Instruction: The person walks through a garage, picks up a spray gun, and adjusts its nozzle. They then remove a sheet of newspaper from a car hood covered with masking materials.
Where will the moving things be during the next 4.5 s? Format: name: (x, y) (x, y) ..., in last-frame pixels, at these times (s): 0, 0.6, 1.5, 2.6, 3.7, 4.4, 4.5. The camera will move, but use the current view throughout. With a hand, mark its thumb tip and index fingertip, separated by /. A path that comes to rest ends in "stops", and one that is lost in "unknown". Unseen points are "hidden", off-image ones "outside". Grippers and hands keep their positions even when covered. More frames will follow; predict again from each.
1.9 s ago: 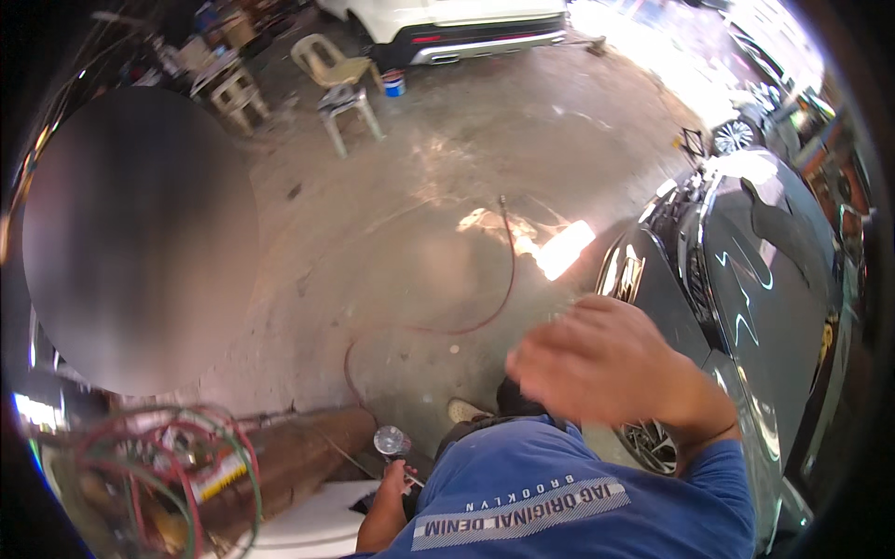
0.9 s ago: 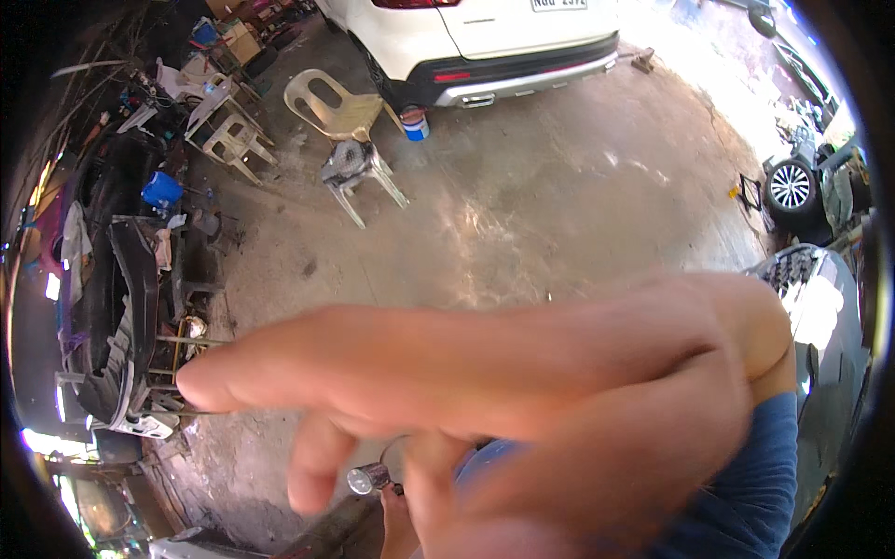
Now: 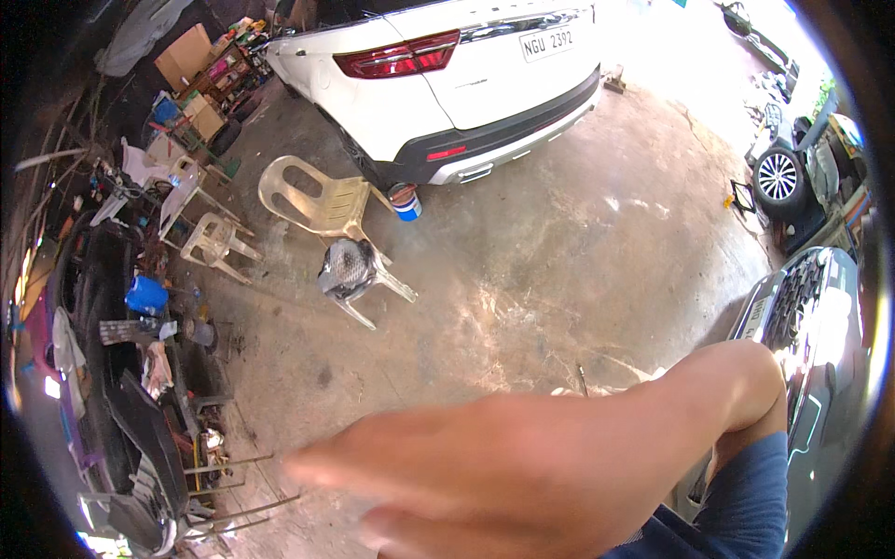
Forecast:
metal paint spray gun with cup: (440, 507) (428, 443) (532, 418) (564, 375) (617, 178) (637, 194) (639, 196)
red air hose: (582, 380) (582, 380) (586, 384) (685, 369) (619, 269) (585, 322) (585, 328)
left hand: (411, 469)/(417, 467) (438, 446)/(444, 447) (534, 417)/(535, 418) (568, 373)/(565, 370) (601, 173)/(609, 194) (617, 180)/(633, 205) (618, 182)/(634, 208)
right hand: (435, 529)/(370, 503) (642, 348)/(639, 316) (581, 407)/(587, 399) (722, 338)/(721, 336) (613, 271)/(617, 274) (621, 271)/(602, 279) (619, 276)/(599, 284)

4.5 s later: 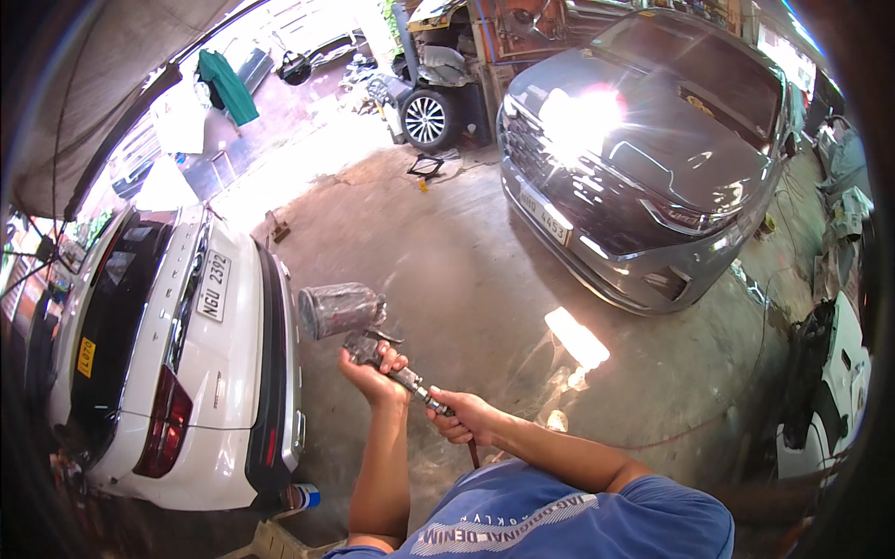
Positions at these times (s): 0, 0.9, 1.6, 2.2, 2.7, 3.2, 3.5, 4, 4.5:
metal paint spray gun with cup: (361, 333) (578, 343) (799, 409) (805, 406) (825, 317) (839, 272) (840, 251) (836, 225) (834, 209)
red air hose: (473, 450) (651, 467) (764, 434) (793, 397) (823, 289) (829, 250) (828, 239) (823, 211) (827, 206)
left hand: (339, 349)/(371, 344) (572, 359)/(573, 353) (671, 404)/(660, 394) (704, 374)/(690, 370) (753, 309)/(743, 312) (824, 289)/(823, 295) (829, 271)/(829, 277) (829, 237)/(829, 242) (830, 222)/(830, 225)
right hand: (433, 390)/(433, 416) (584, 408)/(602, 375) (786, 416)/(789, 412) (797, 402)/(793, 414) (820, 310)/(816, 322) (835, 268)/(833, 274) (836, 249)/(834, 252) (833, 222)/(831, 226) (832, 207)/(830, 210)

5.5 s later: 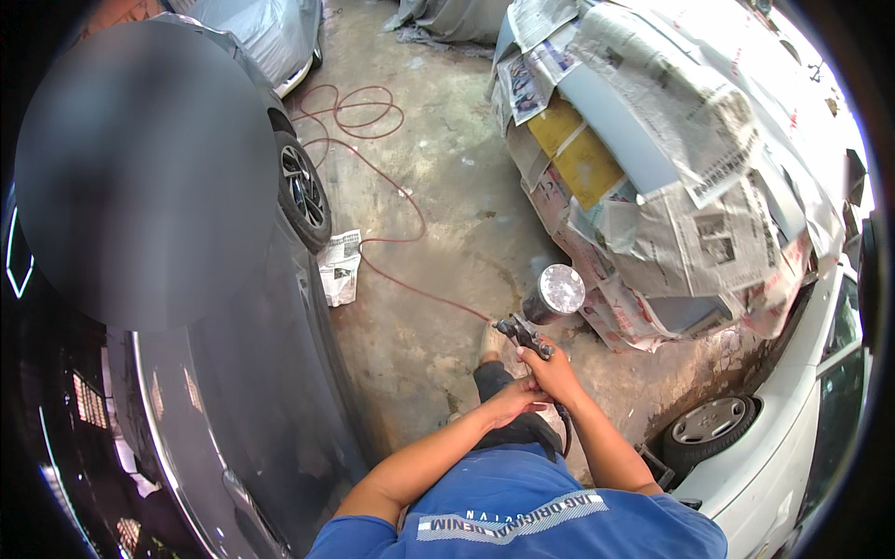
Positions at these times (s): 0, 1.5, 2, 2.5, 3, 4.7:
metal paint spray gun with cup: (533, 319) (492, 264) (489, 262) (488, 259) (493, 262) (508, 293)
red air hose: (427, 295) (427, 284) (418, 281) (410, 276) (408, 277) (461, 275)
left hand: (549, 394)/(554, 389) (473, 327)/(470, 321) (474, 325)/(476, 326) (474, 324)/(473, 326) (472, 319)/(472, 322) (462, 318)/(462, 320)
right hand: (522, 352)/(525, 352) (481, 272)/(489, 275) (477, 268)/(484, 273) (476, 266)/(481, 272) (481, 268)/(488, 273) (491, 286)/(492, 293)

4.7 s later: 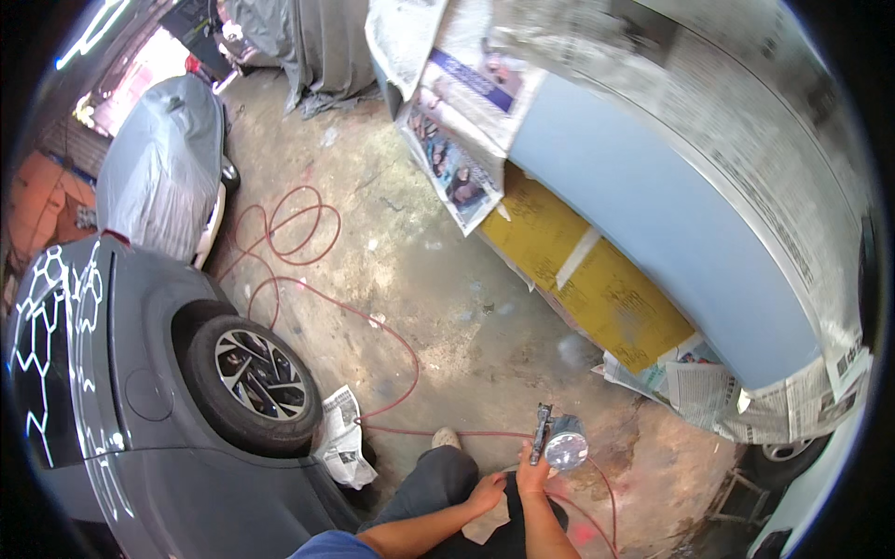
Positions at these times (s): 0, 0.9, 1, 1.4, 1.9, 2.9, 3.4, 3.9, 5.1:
metal paint spray gun with cup: (552, 442) (595, 406) (595, 407) (586, 400) (584, 401) (581, 400) (579, 400) (589, 444) (536, 387)
red air hose: (482, 433) (598, 466) (595, 465) (596, 466) (601, 469) (594, 462) (599, 470) (601, 498) (534, 508)
left hand: (504, 484)/(505, 479) (553, 433)/(556, 436) (555, 432)/(557, 435) (546, 429)/(553, 431) (544, 429)/(548, 434) (542, 429)/(547, 432) (540, 429)/(544, 433) (539, 459)/(544, 463) (560, 406)/(576, 299)
right hand: (526, 445)/(531, 446) (579, 405)/(576, 408) (581, 404)/(577, 408) (573, 398)/(572, 404) (568, 400)/(568, 407) (566, 397)/(564, 404) (562, 399)/(562, 405) (568, 441)/(571, 441) (500, 405)/(535, 389)

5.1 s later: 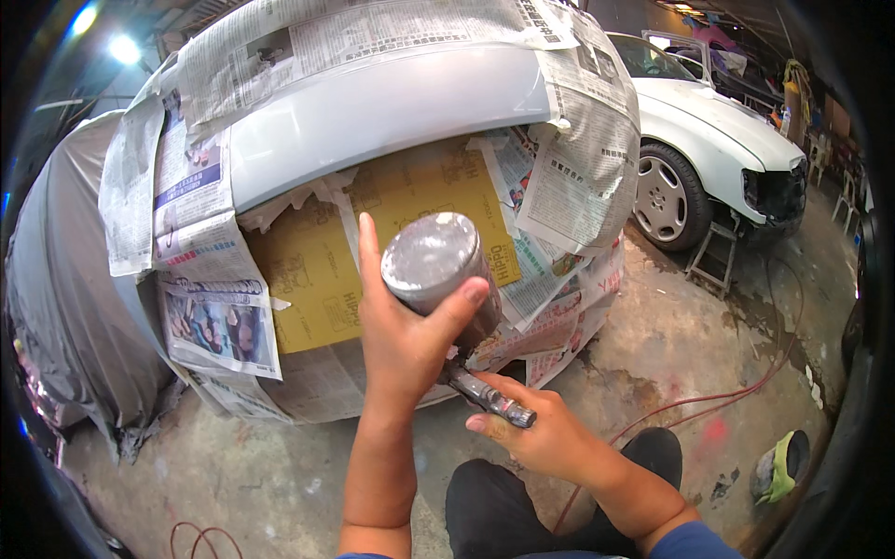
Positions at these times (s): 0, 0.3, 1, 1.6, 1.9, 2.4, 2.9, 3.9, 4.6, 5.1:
metal paint spray gun with cup: (459, 342) (524, 260) (562, 207) (544, 212) (540, 211) (537, 211) (525, 213) (515, 223) (552, 218) (567, 214)
red air hose: (664, 407) (677, 381) (661, 352) (655, 350) (653, 349) (651, 350) (645, 349) (644, 350) (658, 347) (660, 345)
left hand: (486, 288)/(373, 220) (451, 308)/(379, 265) (538, 323)/(542, 321) (527, 319)/(532, 315) (523, 323)/(525, 315) (520, 322)/(522, 316) (512, 325)/(515, 318) (507, 329)/(511, 323) (533, 322)/(535, 316) (538, 321)/(541, 316)
right hand: (472, 422)/(478, 378) (519, 332)/(510, 300) (531, 266)/(533, 251) (515, 271)/(518, 249) (508, 274)/(512, 250) (505, 277)/(509, 251) (495, 278)/(499, 249) (490, 294)/(496, 256) (526, 284)/(527, 258) (541, 272)/(539, 252)

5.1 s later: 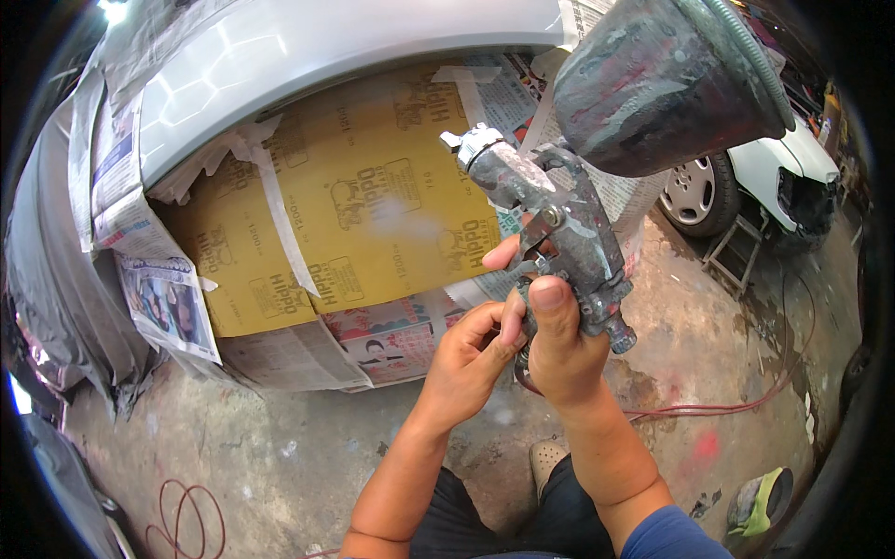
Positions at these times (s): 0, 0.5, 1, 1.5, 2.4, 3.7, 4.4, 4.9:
metal paint spray gun with cup: (576, 189) (617, 202) (592, 154) outside outside outside outside outside
red air hose: (678, 408) (673, 389) (776, 205) hidden hidden hidden hidden hidden
left hand: (518, 330)/(525, 320) (536, 348)/(544, 339) (631, 430)/(624, 445) (747, 470)/(725, 444) (714, 502)/(714, 442) (720, 501)/(732, 472) outside/(640, 526) outside/(597, 543)
right hand: (520, 281)/(525, 243) (584, 289)/(558, 238) (629, 249)/(607, 232) outside/(633, 58) outside/(635, 58) outside/(583, 78) outside/(423, 92) outside/(340, 110)

